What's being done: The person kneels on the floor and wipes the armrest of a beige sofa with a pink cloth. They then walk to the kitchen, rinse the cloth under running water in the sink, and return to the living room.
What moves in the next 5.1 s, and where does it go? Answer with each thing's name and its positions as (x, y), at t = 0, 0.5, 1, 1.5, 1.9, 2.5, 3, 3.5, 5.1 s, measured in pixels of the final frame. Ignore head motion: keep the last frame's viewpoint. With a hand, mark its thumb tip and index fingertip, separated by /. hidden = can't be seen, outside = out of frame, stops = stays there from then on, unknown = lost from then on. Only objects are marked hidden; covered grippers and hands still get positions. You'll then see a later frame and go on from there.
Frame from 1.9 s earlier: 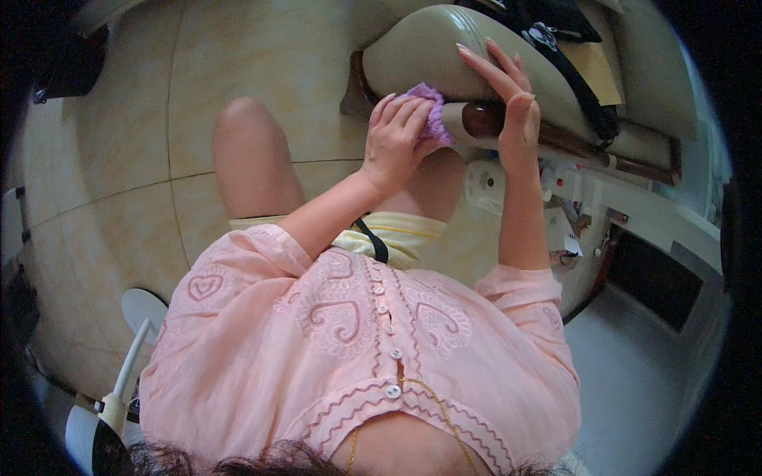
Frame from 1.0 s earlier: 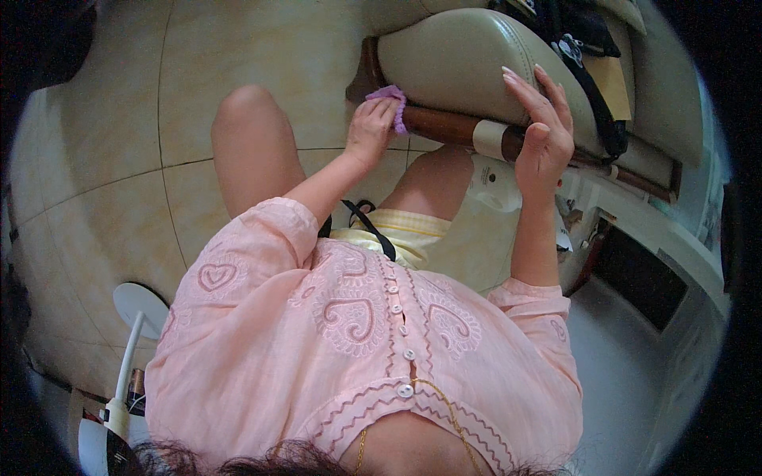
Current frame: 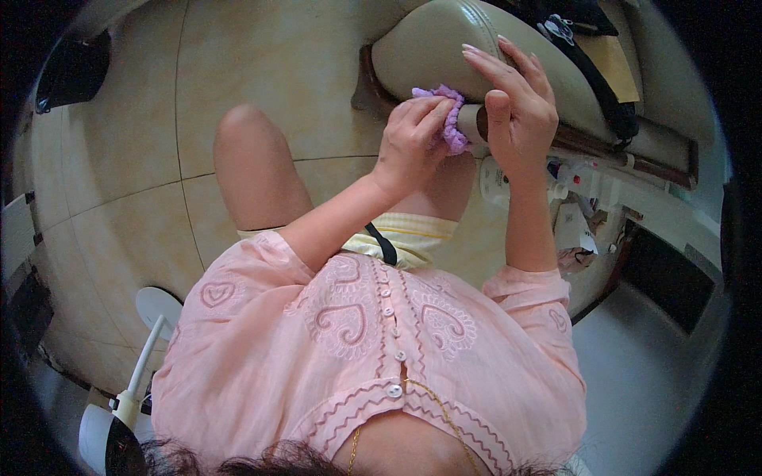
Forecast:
pink-purple cleaning cloth: (449, 115) (398, 113) (397, 108) (451, 114) (408, 116) (406, 110) (438, 116) (411, 138) outside
left hand: (444, 139)/(452, 103) (399, 133)/(403, 108) (399, 126)/(403, 102) (450, 141)/(456, 105) (408, 136)/(409, 108) (407, 129)/(410, 105) (438, 139)/(443, 107) (406, 156)/(404, 128) outside
right hand: (481, 91)/(476, 57) (490, 91)/(482, 62) (497, 86)/(488, 60) (482, 87)/(480, 57) (487, 92)/(482, 64) (501, 86)/(494, 62) (475, 103)/(468, 61) (459, 126)/(461, 100) outside

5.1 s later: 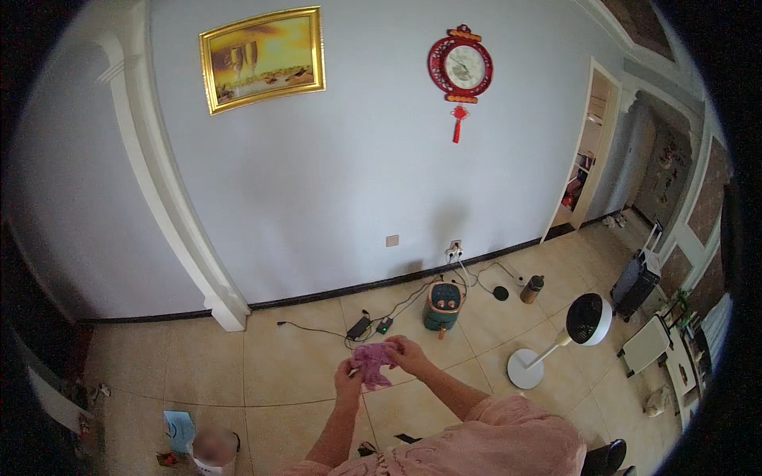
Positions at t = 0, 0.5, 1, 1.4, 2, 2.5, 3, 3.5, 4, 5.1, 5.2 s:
pink-purple cleaning cloth: (373, 363) (286, 351) (201, 377) (151, 352) (107, 318) (72, 341) (56, 371) hidden hidden hidden hidden
left hand: (364, 368)/(359, 360) (278, 345)/(280, 343) (201, 369)/(200, 368) (145, 354)/(147, 353) (96, 326)/(101, 328) (67, 342)/(69, 342) (54, 372)/(54, 373) unknown
right hand: (387, 347)/(385, 342) (307, 323)/(314, 333) (204, 352)/(205, 357) (143, 342)/(147, 343) (99, 301)/(104, 311) (69, 332)/(73, 334) (49, 367)/(49, 373) unknown

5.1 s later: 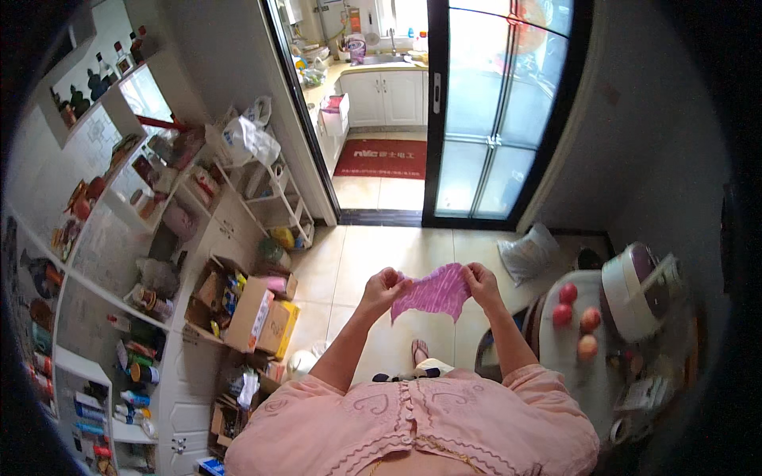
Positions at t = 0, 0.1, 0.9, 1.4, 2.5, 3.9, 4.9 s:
pink-purple cleaning cloth: (432, 293) (428, 268) (361, 130) (372, 90) (384, 55) hidden hidden
left hand: (409, 280)/(402, 284) (405, 260)/(397, 264) (360, 122)/(359, 121) (364, 82)/(367, 82) (375, 52)/(379, 53) (389, 66)/(393, 67) (390, 73)/(394, 73)
right hand: (464, 267)/(461, 271) (455, 246)/(453, 250) (363, 124)/(365, 125) (377, 87)/(374, 92) (396, 51)/(398, 51) (390, 65)/(391, 68) (390, 72)/(391, 74)

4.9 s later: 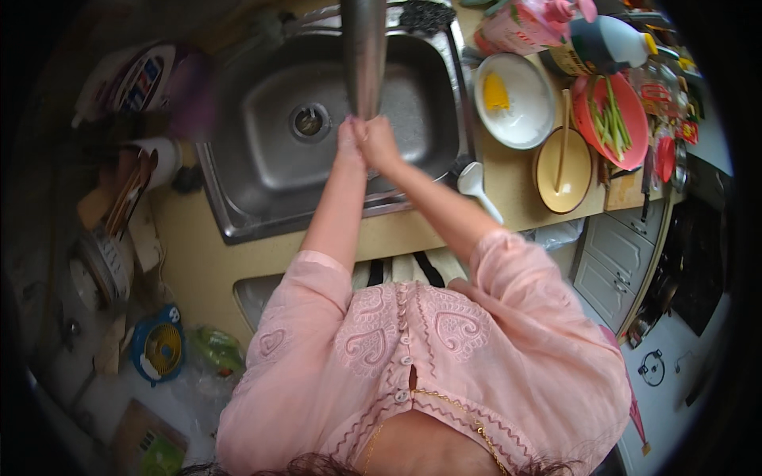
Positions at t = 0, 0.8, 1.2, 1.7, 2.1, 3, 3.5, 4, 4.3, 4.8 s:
pink-purple cleaning cloth: hidden (354, 120) (366, 131) hidden hidden (372, 122) (369, 125) hidden hidden hidden
left hand: (355, 111)/(371, 105) (343, 110)/(373, 107) (368, 113)/(377, 105) (346, 114)/(370, 116) (361, 113)/(378, 111) (341, 118)/(356, 128) (348, 119)/(371, 111) (364, 104)/(383, 111) (356, 107)/(373, 109) (357, 114)/(371, 114)
right hand: (358, 121)/(359, 119) (354, 127)/(357, 122) (368, 106)/(374, 111) (349, 127)/(355, 132) (354, 120)/(361, 124) (378, 102)/(383, 108) (385, 110)/(384, 108) (362, 115)/(370, 116) (347, 126)/(354, 123) (355, 119)/(359, 120)

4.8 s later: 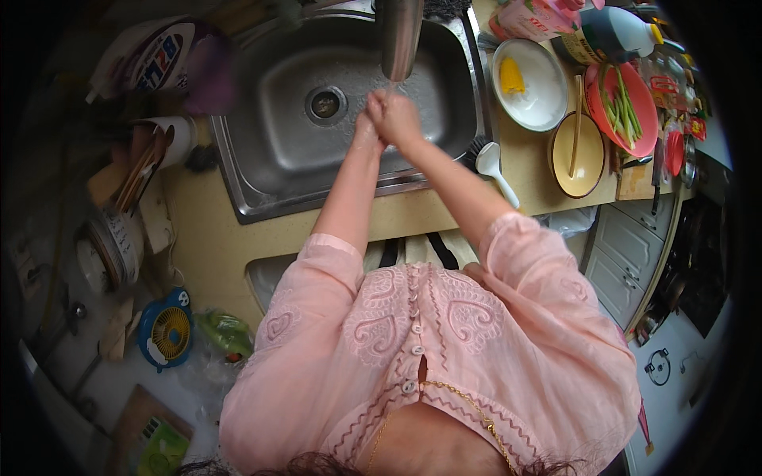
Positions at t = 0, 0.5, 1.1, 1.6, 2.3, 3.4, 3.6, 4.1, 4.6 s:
pink-purple cleaning cloth: hidden (376, 96) (374, 104) (385, 111) hidden (391, 101) (392, 108) (394, 124) (390, 103)
left hand: (374, 97)/(388, 97) (380, 91)/(378, 81) (377, 101)/(370, 87) (366, 88)/(393, 95) (371, 90)/(386, 85) (367, 89)/(397, 96) stops
right hand: (372, 99)/(376, 101) (392, 102)/(392, 92) (396, 105)/(400, 101) (387, 94)/(390, 90) (363, 102)/(369, 106) (365, 123)/(377, 120) (364, 112)/(376, 115) (381, 87)/(390, 92) (355, 116)/(370, 119)

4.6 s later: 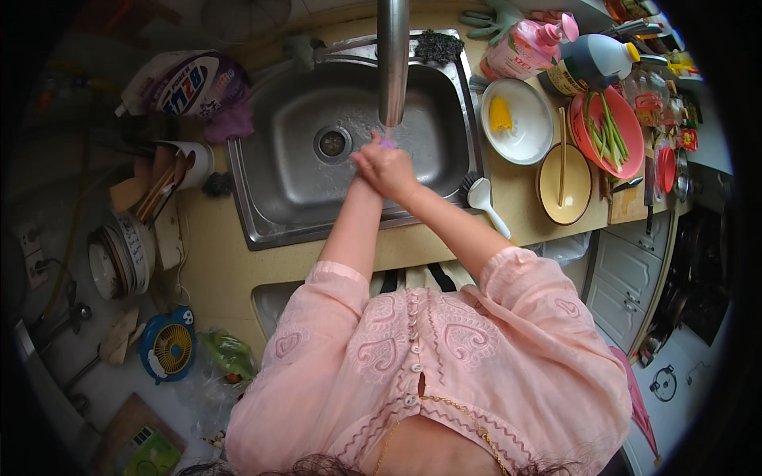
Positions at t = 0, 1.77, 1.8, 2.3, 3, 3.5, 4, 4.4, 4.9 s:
pink-purple cleaning cloth: (387, 144) (364, 167) (362, 168) (368, 158) (351, 173) (366, 155) (365, 153) (358, 170) (362, 155)
left hand: (368, 135)/(389, 134) (337, 155)/(370, 150) (339, 158)/(372, 153) (372, 180)/(363, 173) (373, 190)/(350, 191) (369, 162)/(361, 158) (362, 166)/(356, 157) (378, 183)/(361, 187) (368, 162)/(358, 158)
right hand: (354, 157)/(369, 159) (363, 151)/(359, 149) (360, 153)/(356, 151) (364, 146)/(368, 148) (352, 167)/(354, 164) (360, 139)/(374, 158) (369, 129)/(371, 145) (365, 171)/(356, 158) (361, 139)/(365, 159)

